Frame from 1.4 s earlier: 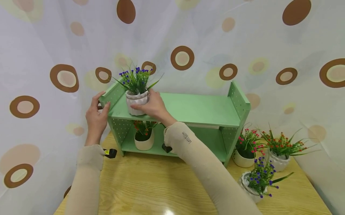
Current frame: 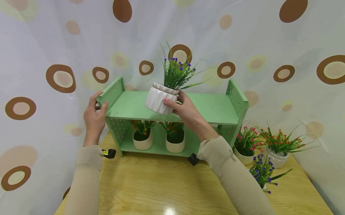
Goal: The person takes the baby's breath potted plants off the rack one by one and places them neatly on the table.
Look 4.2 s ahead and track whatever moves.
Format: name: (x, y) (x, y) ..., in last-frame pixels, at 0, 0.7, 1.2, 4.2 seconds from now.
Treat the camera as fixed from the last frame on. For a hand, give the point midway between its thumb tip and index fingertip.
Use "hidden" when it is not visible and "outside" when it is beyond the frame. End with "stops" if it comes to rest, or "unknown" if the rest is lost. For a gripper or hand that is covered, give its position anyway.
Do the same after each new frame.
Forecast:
purple flowers in white ribbed pot: (165, 92) (180, 103) (200, 112) hidden
right hand: (171, 95) (186, 106) (205, 116) unknown

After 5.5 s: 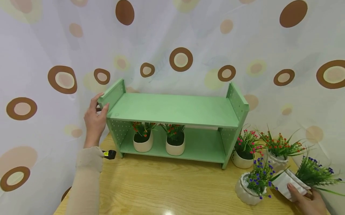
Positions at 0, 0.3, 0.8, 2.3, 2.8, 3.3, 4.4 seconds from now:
purple flowers in white ribbed pot: (297, 181) (294, 180) (292, 182) hidden hidden hidden (289, 184)

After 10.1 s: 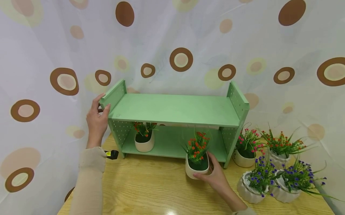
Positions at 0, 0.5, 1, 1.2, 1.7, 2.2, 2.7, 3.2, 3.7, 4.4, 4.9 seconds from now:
orange flowers in cream oval pot: (197, 159) (202, 167) (208, 173) (210, 175) (211, 178) (209, 180) (207, 181) stops
right hand: (203, 158) (207, 165) (213, 172) (216, 175) (217, 178) (215, 178) stops

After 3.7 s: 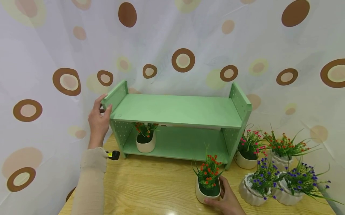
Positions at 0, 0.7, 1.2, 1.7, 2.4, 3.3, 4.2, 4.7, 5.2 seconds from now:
left hand: (115, 100) (115, 99) (115, 99) (115, 99) (115, 99) (115, 99) (120, 120) (140, 137) (149, 136)
right hand: (213, 181) (213, 181) (215, 179) (221, 169) (242, 136) (246, 107) stops

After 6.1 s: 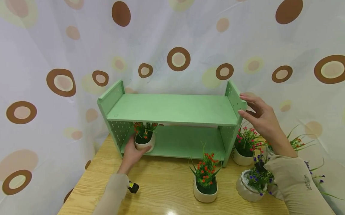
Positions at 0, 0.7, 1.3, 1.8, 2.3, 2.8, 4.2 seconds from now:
orange flowers in cream oval pot: (144, 138) (156, 149) (164, 162) (166, 169) (167, 173) stops
left hand: (149, 138) (158, 149) (166, 161) (168, 168) (168, 172) stops

